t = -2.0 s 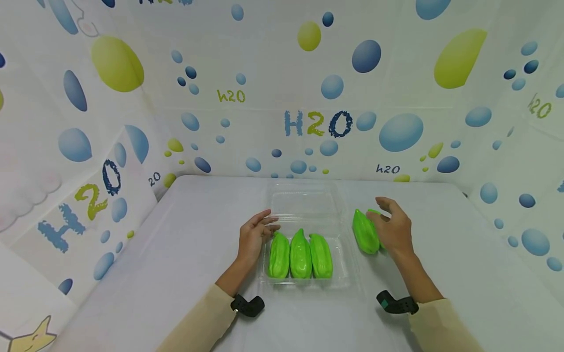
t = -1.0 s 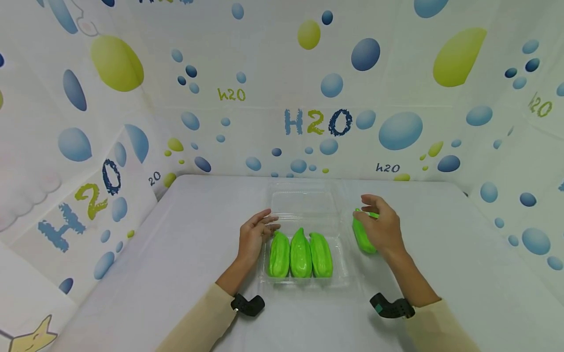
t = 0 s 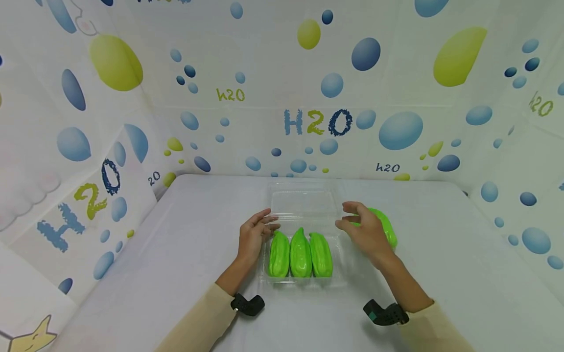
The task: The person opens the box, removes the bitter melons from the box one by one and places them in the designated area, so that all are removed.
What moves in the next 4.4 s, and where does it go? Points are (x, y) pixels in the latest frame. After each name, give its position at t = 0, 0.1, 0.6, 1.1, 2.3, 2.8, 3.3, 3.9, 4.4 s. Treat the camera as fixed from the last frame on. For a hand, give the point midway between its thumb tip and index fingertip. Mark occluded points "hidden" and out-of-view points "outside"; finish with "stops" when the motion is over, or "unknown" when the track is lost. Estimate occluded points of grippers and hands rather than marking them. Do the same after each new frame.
right hand: (333, 213) (330, 215) (321, 220) (316, 226) (309, 242) stops

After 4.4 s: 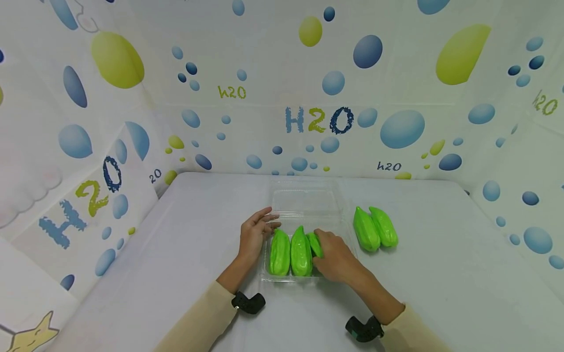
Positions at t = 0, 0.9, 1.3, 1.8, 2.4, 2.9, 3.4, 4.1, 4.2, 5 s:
green bitter melon: (317, 248) (315, 246) (315, 246) (315, 245) (316, 243) (316, 241) (316, 237) (322, 231) (323, 230) (338, 219)
right hand: (308, 244) (307, 240) (307, 240) (308, 239) (309, 237) (309, 236) (309, 232) (313, 224) (315, 222) (330, 212)

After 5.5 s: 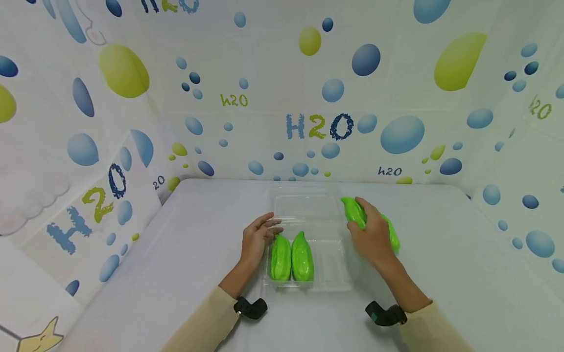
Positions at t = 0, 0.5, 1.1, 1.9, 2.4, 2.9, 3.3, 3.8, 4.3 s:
green bitter melon: (356, 214) (371, 208) (382, 207) (393, 205) (400, 204) (402, 208) (403, 211) (402, 215) (400, 218)
right hand: (348, 209) (363, 203) (375, 201) (386, 201) (394, 200) (396, 203) (398, 207) (397, 212) (395, 215)

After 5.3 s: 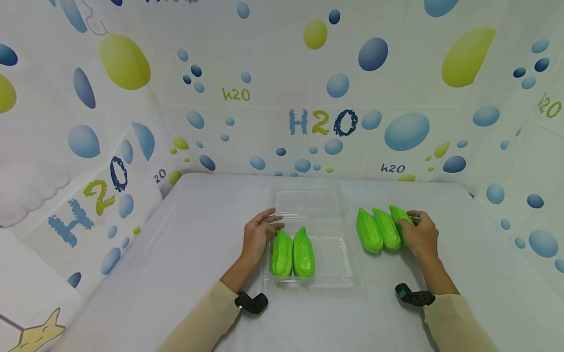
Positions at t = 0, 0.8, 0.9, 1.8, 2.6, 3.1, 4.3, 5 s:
right hand: (398, 216) (400, 214) (401, 213) (405, 205) (395, 198) (383, 195) (347, 207) (318, 221)

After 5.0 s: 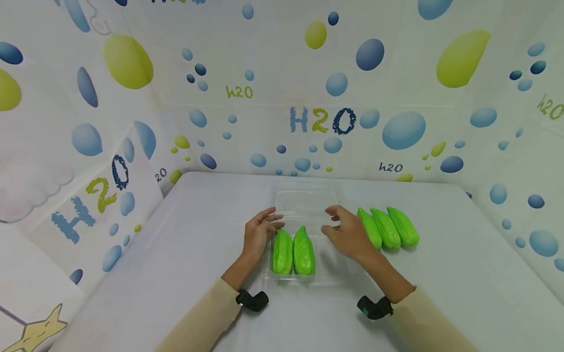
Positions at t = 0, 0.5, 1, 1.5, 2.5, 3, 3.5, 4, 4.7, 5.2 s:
green bitter melon: (304, 252) (304, 252) (304, 252) (303, 251) (303, 251) (303, 249) (304, 248) (307, 242) (310, 236) (316, 234)
right hand: (317, 218) (307, 230) (300, 240) (296, 242) (293, 244) (294, 243) (294, 239) (298, 232) (303, 227) (307, 224)

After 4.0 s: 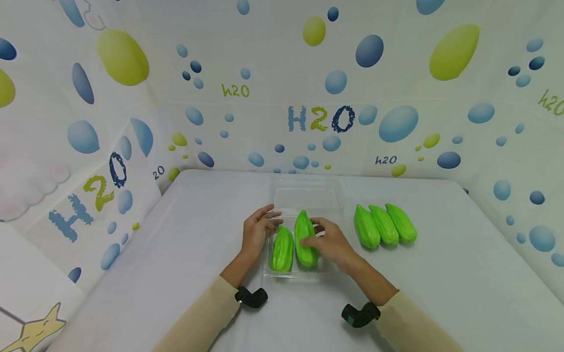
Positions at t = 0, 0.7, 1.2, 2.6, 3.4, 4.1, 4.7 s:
green bitter melon: (306, 240) (310, 234) (315, 232) (341, 212) (358, 205) (375, 200) (390, 195)
right hand: (297, 231) (302, 225) (306, 222) (331, 199) (351, 195) (370, 191) (385, 186)

